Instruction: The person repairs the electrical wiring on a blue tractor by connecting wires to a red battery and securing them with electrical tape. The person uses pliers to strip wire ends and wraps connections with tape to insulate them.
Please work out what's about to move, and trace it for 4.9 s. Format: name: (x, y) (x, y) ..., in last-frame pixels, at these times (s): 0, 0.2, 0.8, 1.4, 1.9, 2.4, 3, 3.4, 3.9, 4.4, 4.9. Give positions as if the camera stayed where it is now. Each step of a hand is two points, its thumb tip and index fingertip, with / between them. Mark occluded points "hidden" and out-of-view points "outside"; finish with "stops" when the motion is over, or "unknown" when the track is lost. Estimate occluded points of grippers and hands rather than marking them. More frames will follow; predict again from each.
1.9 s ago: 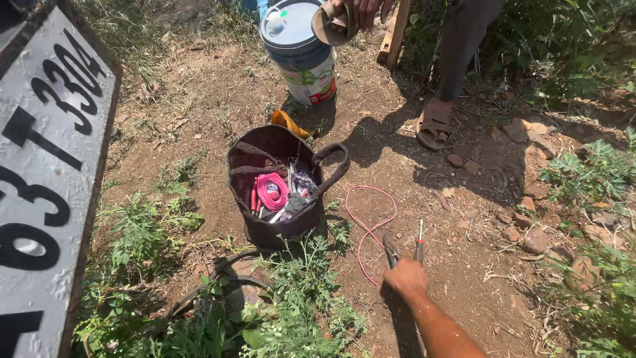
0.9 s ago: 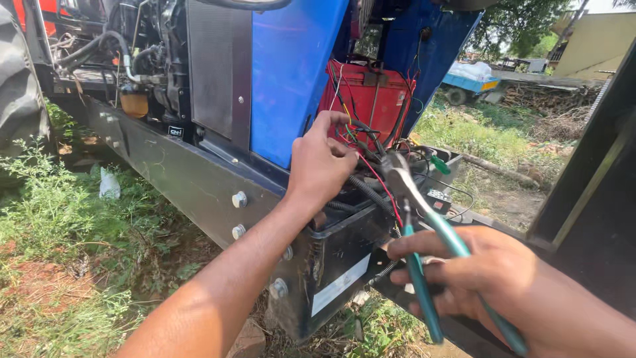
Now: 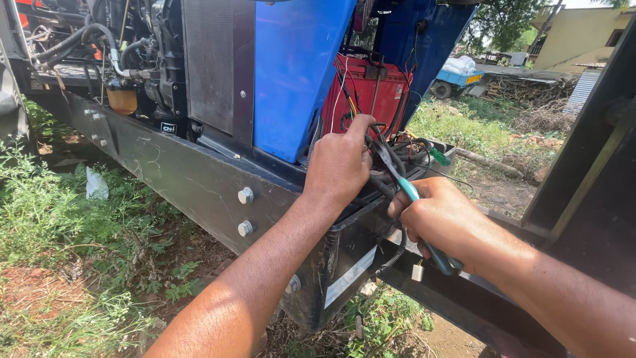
green-handled pliers: (408, 191) (420, 172) hidden hidden hidden hidden hidden hidden hidden hidden hidden
roll of black electrical tape: (441, 238) (441, 238) (441, 238) (441, 238) (438, 236) (394, 143) (364, 139) (382, 139) (388, 127) (399, 181) (408, 231)
black wiring harness with red wire: (379, 184) (365, 181) (379, 160) (370, 177) (372, 182) (367, 175) (326, 161) (352, 152) (332, 174) (342, 181) (339, 176)
left hand: (363, 151)/(369, 122) (345, 142)/(349, 122) (343, 165)/(341, 164) (349, 139)/(353, 131) (349, 156)/(361, 128) (359, 136)/(362, 124) (300, 142)/(302, 136) (331, 143)/(317, 117) (321, 132)/(320, 143) (329, 145)/(322, 142) (330, 145)/(313, 127)
right hand: (408, 221)/(396, 216) (438, 216)/(413, 187) unknown

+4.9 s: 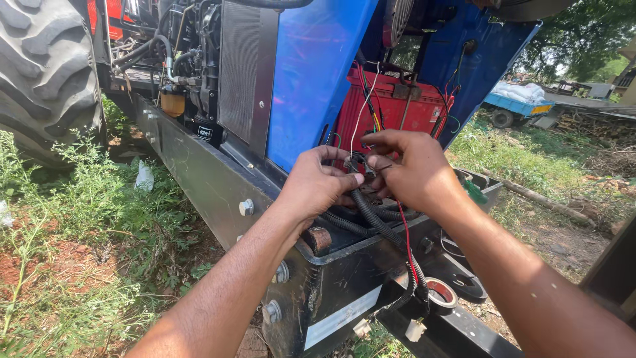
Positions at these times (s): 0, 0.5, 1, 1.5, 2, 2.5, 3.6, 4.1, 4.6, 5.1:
roll of black electrical tape: (438, 294) (438, 294) (438, 294) (438, 294) (438, 294) (432, 285) (411, 162) (406, 168) (414, 161) (414, 173)
black wiring harness with red wire: (369, 212) (365, 203) (376, 207) (367, 214) (384, 228) (385, 218) (396, 205) (391, 213) (397, 216) (398, 217)
left hand: (360, 178)/(348, 156) (360, 172)/(357, 144) (374, 182)/(372, 178) (360, 167)/(360, 132) (374, 171)/(380, 157) (386, 167)/(385, 163) (390, 168)/(389, 158) (386, 168)/(374, 166) (389, 169)/(395, 139) (397, 169)/(400, 164)
right hand: (373, 161)/(362, 151) (370, 172)/(343, 134) (384, 151)/(366, 140) (397, 143)/(373, 128) (394, 167)/(385, 160) (436, 306)/(433, 287) (400, 182)/(395, 169) (402, 184)/(397, 171) (414, 181)/(407, 164) (419, 185)/(410, 171)

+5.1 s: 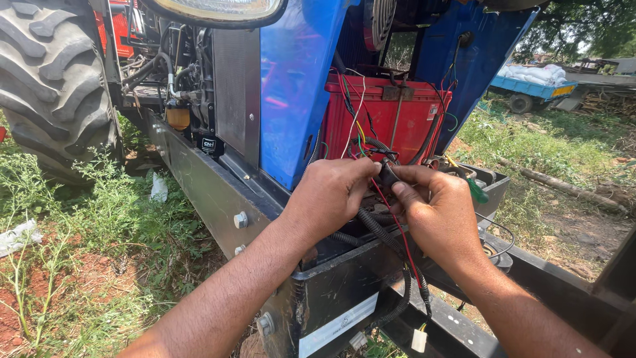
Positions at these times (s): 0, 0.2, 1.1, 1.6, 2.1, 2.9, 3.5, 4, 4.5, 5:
roll of black electrical tape: (390, 177) (386, 175) (387, 174) (389, 179) (375, 180) (393, 171) (395, 195) hidden hidden hidden
left hand: (370, 175)/(374, 169) (368, 170)/(371, 170) (369, 181)/(368, 177) (367, 174)/(365, 168) (366, 175)/(362, 173) (364, 184)/(367, 183) (376, 190)/(376, 183) (375, 184)/(377, 182) (366, 187)/(361, 182) (346, 157)/(366, 185)
right hand: (398, 188)/(390, 174) (394, 191)/(386, 175) (386, 200)/(414, 135) (398, 198)/(409, 148) (382, 206)/(409, 135) (398, 201)/(413, 126) (391, 187)/(388, 187) (366, 203)/(369, 172) (389, 278)/(401, 262) (418, 300)/(446, 281)

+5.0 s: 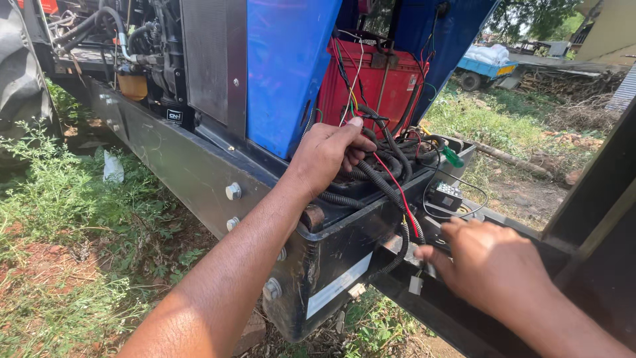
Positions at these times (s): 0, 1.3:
black wiring harness with red wire: (380, 182) (368, 169)
left hand: (355, 119)/(370, 148) (331, 132)/(336, 121)
right hand: (419, 250)/(441, 232) (376, 139)/(379, 147)

